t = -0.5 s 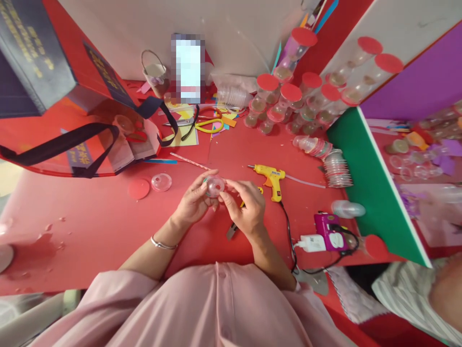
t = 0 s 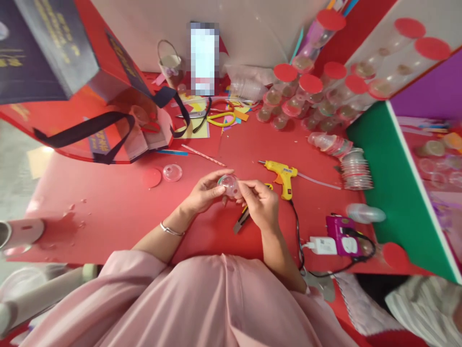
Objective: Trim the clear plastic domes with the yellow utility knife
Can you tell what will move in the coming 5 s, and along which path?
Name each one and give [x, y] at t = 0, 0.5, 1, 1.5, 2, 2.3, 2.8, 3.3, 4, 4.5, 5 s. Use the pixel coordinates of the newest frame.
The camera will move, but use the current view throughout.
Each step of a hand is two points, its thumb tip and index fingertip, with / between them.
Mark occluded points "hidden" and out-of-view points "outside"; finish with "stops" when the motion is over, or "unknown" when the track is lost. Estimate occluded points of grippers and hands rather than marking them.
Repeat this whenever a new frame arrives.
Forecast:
yellow and black utility knife: [246, 214] [246, 214] [246, 214] [246, 214] [246, 210] [251, 215] [247, 187] [235, 177] [262, 186] [253, 187] [249, 189]
clear plastic dome: [230, 186] [228, 190] [229, 186] [222, 190] [208, 165] stops
clear plastic dome: [172, 173] [172, 173] [172, 173] [171, 172] [209, 182] [202, 182] [210, 199] [206, 188] [233, 178] [229, 171] [229, 173]
left hand: [224, 189]/[232, 172] [225, 194]/[232, 176] [229, 191]/[230, 172] [179, 177]/[170, 166] [216, 191]/[212, 173] [208, 189]/[205, 173] [215, 199]/[218, 195] [198, 181]/[208, 175] [237, 184]/[238, 170] [235, 183]/[232, 167] [232, 188]/[233, 169]
right hand: [239, 185]/[236, 184] [243, 185]/[240, 189] [228, 190]/[235, 177] [229, 190]/[231, 172] [252, 210]/[242, 208] [247, 216]/[245, 207] [231, 192]/[238, 182] [224, 182]/[229, 167] [254, 187]/[253, 179] [251, 193]/[248, 178] [251, 194]/[244, 179]

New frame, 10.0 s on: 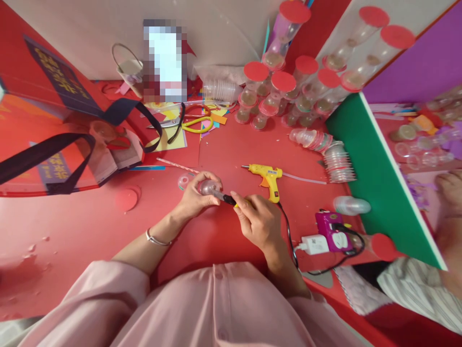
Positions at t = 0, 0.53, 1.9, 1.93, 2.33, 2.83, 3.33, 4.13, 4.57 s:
yellow and black utility knife: [235, 203] [235, 203] [249, 195] [249, 195] [244, 197] [237, 201] stops
left hand: [219, 204]/[216, 184] [221, 202]/[217, 185] [223, 197]/[212, 186] [220, 193]/[211, 185] [204, 175]/[210, 176] [204, 179]/[211, 180] [222, 203]/[211, 183] stops
right hand: [238, 207]/[231, 193] [238, 206]/[232, 193] [251, 201]/[246, 186] [251, 201]/[246, 186] [247, 203]/[242, 188] [239, 205]/[234, 192] stops

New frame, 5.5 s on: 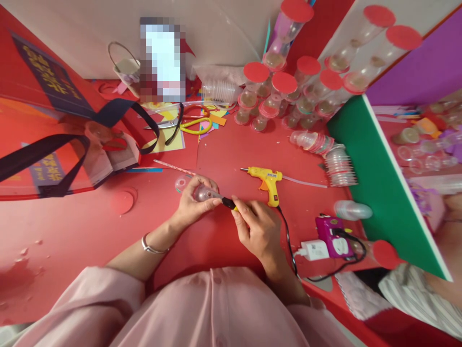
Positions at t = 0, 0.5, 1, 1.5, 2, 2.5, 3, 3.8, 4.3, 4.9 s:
left hand: [219, 202]/[209, 190] [220, 202]/[208, 189] [220, 202]/[208, 187] [220, 203]/[208, 187] [217, 210]/[211, 183] stops

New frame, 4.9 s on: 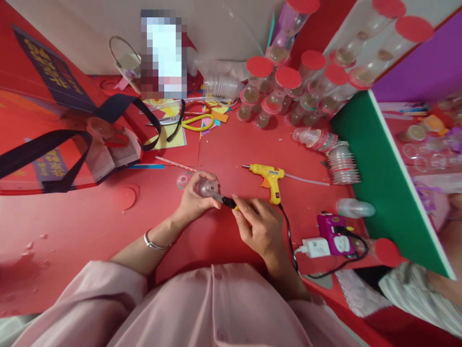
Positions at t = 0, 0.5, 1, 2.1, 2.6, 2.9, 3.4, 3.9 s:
yellow and black utility knife: [235, 206] [235, 206] [235, 205] [249, 202] [252, 212] [255, 214] [245, 206] [263, 212]
clear plastic dome: [207, 188] [207, 188] [208, 187] [210, 194] [214, 198] [216, 199] [196, 204] [172, 203]
left hand: [220, 208]/[212, 182] [219, 208]/[212, 181] [220, 207]/[212, 181] [221, 201]/[216, 184] [224, 206]/[222, 190] [226, 209]/[223, 193] [207, 209]/[194, 193] [208, 239]/[209, 220]
right hand: [237, 210]/[233, 197] [237, 210]/[233, 197] [238, 210]/[234, 196] [234, 205]/[230, 200] [229, 205]/[225, 201] [228, 206]/[226, 204] [252, 208]/[252, 194] [260, 218]/[264, 206]

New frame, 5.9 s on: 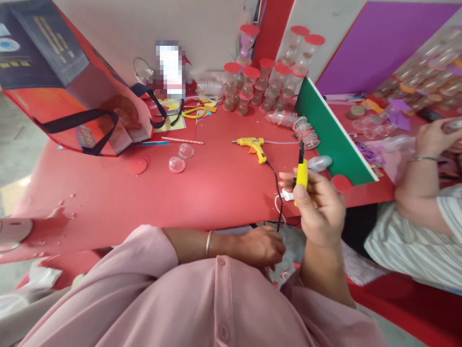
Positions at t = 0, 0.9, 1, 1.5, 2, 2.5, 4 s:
yellow and black utility knife: [302, 173] [260, 149] [267, 144] [236, 163] [236, 163] [248, 156] [238, 158]
clear plastic dome: [177, 165] [177, 165] [177, 165] [177, 165] [177, 165] [177, 165] [194, 156]
left hand: [282, 270]/[267, 259] [267, 240]/[268, 222] [271, 232]/[267, 232] [218, 166]/[233, 166] [221, 179]/[228, 165] [251, 242]/[249, 209] [201, 160]/[187, 145]
right hand: [294, 187]/[295, 171] [260, 162]/[261, 154] [264, 162]/[264, 152] [227, 177]/[230, 159] [206, 204]/[205, 177] [253, 173]/[257, 155] unknown

